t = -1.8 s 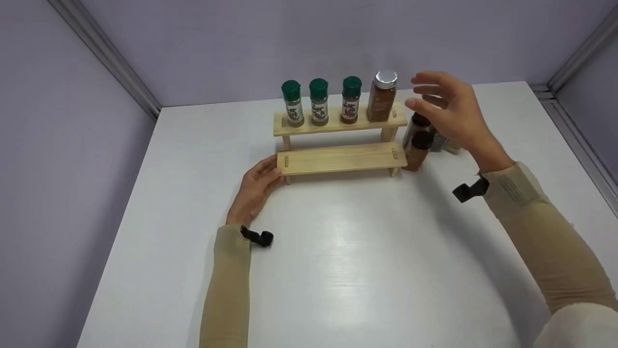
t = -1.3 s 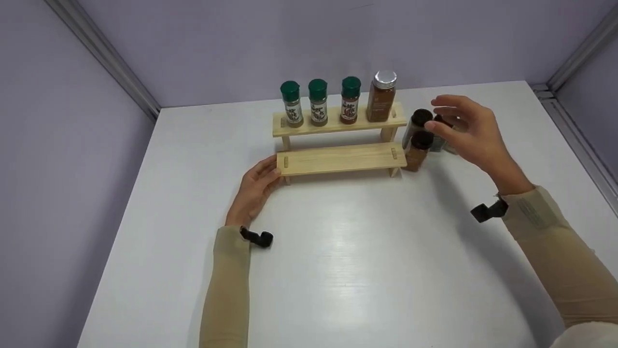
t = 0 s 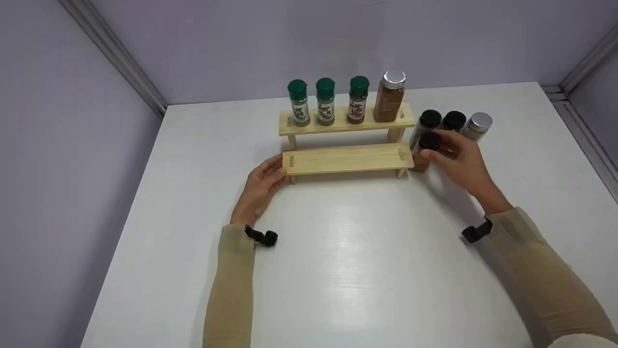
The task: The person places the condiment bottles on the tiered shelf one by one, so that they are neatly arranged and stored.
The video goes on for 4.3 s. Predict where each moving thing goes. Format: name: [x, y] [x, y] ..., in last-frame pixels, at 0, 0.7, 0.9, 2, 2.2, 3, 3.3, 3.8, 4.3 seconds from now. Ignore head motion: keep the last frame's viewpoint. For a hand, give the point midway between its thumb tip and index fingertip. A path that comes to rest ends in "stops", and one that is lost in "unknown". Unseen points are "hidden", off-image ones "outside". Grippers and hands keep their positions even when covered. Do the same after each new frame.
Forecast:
black-capped bottle of brown spice: [425, 152] [438, 147] [441, 143] [389, 128] [378, 127] [338, 127] [329, 130] [315, 140] [306, 148]
right hand: [426, 142] [438, 137] [444, 131] [391, 113] [380, 112] [337, 113] [326, 117] [312, 128] [302, 134]

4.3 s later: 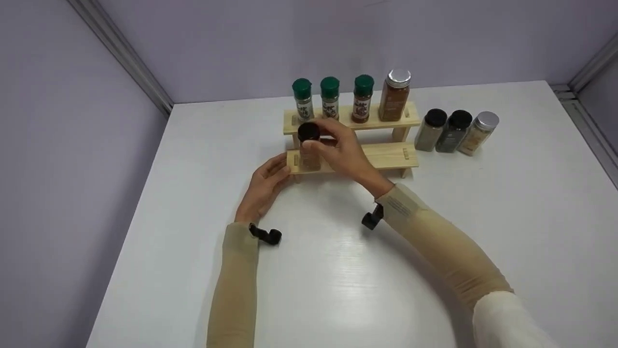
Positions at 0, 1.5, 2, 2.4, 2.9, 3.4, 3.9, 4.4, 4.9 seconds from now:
right hand: [306, 133] [340, 128] [401, 125] [441, 115] [476, 106] [485, 111] [481, 119] stops

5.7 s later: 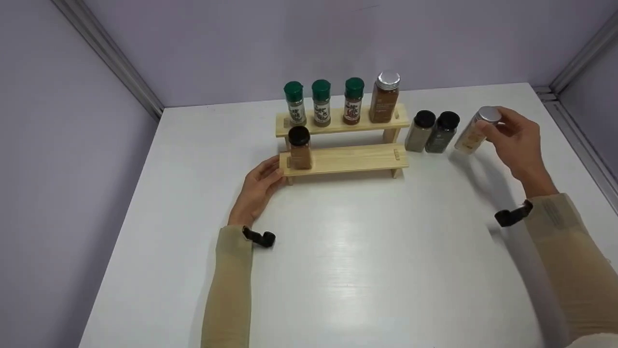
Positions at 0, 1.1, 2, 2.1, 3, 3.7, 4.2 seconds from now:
silver-capped bottle of pale spice: [478, 130] [441, 118] [369, 127] [364, 128] [332, 141] [329, 145] [327, 146]
right hand: [479, 117] [443, 103] [366, 114] [361, 115] [327, 128] [325, 133] [326, 133]

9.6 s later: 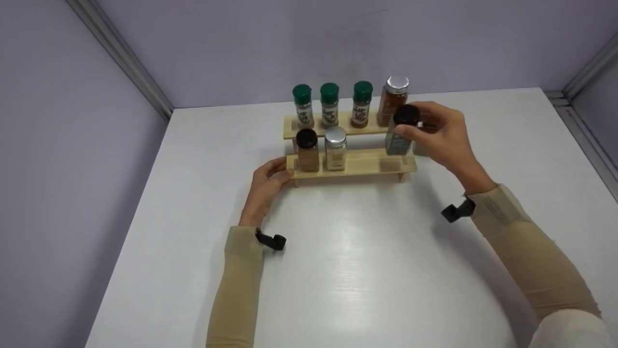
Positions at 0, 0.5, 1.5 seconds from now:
black-capped bottle of dark green herbs: [402, 130] [384, 137] [368, 146]
right hand: [400, 119] [382, 126] [365, 136]

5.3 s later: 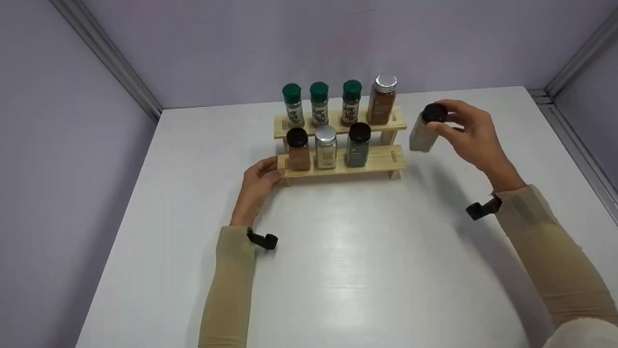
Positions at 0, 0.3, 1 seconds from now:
black-capped bottle of gray-beige spice: [427, 128] [412, 131] [386, 141]
right hand: [429, 115] [414, 119] [388, 131]

